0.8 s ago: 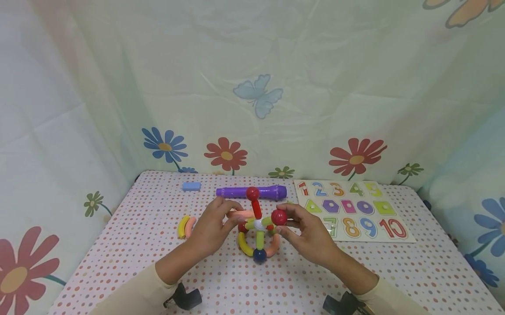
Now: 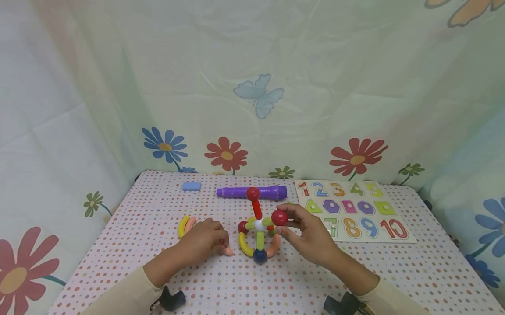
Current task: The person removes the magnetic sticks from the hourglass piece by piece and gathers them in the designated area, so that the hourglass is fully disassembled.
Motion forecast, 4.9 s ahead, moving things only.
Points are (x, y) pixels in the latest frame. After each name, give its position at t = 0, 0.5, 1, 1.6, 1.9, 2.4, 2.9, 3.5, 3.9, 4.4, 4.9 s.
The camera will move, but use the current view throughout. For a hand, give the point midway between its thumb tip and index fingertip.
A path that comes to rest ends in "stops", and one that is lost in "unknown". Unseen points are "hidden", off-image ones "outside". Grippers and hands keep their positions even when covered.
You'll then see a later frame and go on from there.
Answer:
pink curved magnetic stick: (226, 250) (223, 249) (219, 250) (204, 235) (187, 228) (174, 226) stops
left hand: (239, 249) (235, 247) (238, 254) (221, 236) (203, 229) (192, 226) (193, 223) (250, 222) (275, 224) (279, 224) (279, 224)

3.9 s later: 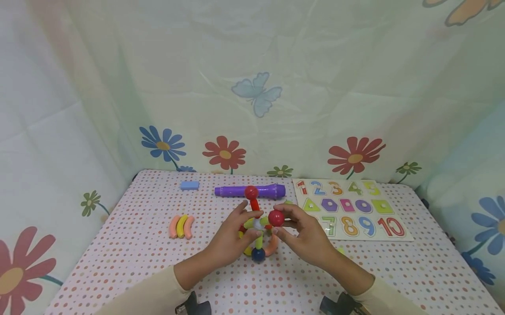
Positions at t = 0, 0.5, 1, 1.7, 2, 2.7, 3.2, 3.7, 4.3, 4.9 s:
red magnetic ball: (276, 218) (273, 220) (275, 217) (289, 200) (295, 196) (298, 203) (294, 207) stops
left hand: (273, 223) (277, 223) (277, 223) (277, 222) (278, 222) (278, 222) (277, 222) (278, 223) (276, 221) (268, 208)
right hand: (283, 220) (282, 221) (284, 218) (300, 200) (307, 196) (310, 203) (305, 205) (303, 203) (282, 195) (260, 190)

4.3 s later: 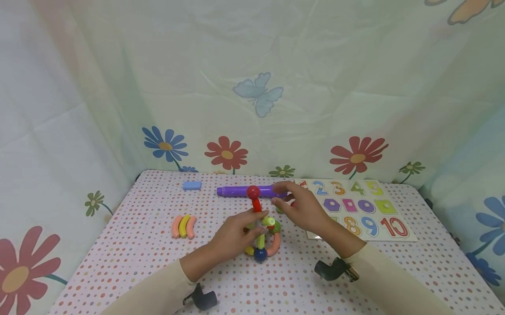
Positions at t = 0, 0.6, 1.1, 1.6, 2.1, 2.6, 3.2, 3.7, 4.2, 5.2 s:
red magnetic ball: (253, 192) (252, 192) (253, 191) (268, 176) (292, 193) (296, 208) (293, 214) (292, 214) hidden hidden
left hand: (278, 221) (270, 208) (273, 212) (274, 213) (274, 213) (273, 213) (266, 219) (272, 223) stops
right hand: (284, 195) (262, 190) (262, 193) (278, 178) (303, 195) (307, 212) (305, 215) (305, 214) (286, 222) (278, 222)

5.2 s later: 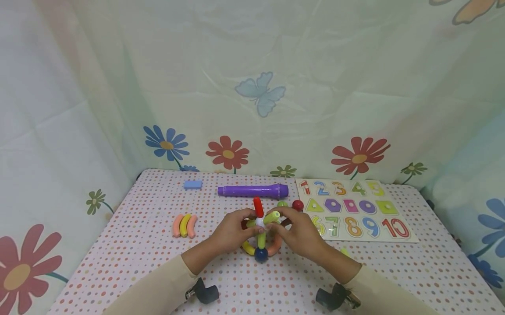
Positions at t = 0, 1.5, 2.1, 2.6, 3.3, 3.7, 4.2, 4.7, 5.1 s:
light green straight magnetic stick: (271, 217) (344, 228) (355, 250) (355, 259) stops
right hand: (279, 222) (351, 230) (362, 253) (362, 262) (338, 226) (297, 212) (272, 206) (269, 210) (269, 211)

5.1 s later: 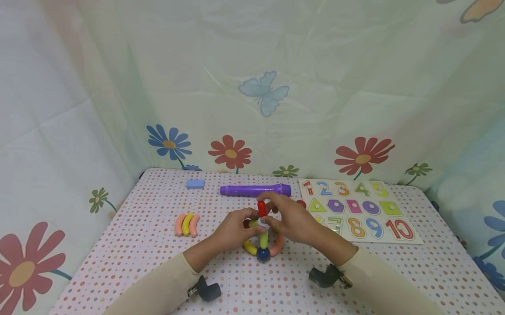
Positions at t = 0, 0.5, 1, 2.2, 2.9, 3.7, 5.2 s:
red straight magnetic stick: (262, 208) (283, 203) (314, 210) (367, 255) (364, 260) (362, 256) (362, 256)
left hand: (276, 223) (277, 224) (277, 224) (276, 224) (276, 224) (270, 234) (274, 241)
right hand: (271, 211) (292, 205) (323, 212) (373, 258) (370, 263) (342, 229) (273, 225)

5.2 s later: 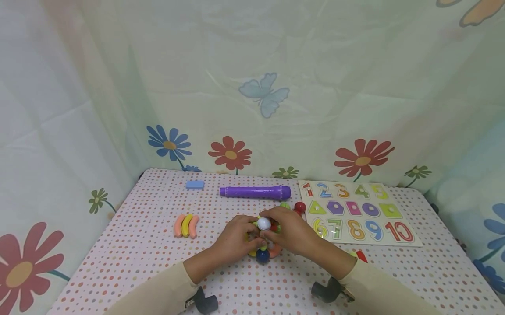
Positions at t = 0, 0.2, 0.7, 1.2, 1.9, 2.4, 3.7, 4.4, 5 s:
white magnetic ball: (264, 224) (264, 224) (263, 224) (264, 223) (264, 224) (264, 223) (265, 222) (264, 223) (277, 204)
left hand: (274, 242) (274, 242) (274, 242) (273, 242) (273, 243) (274, 242) (273, 242) (268, 225) (267, 226)
right hand: (272, 226) (273, 227) (273, 226) (273, 225) (272, 224) (273, 223) (273, 222) (272, 223) (284, 206)

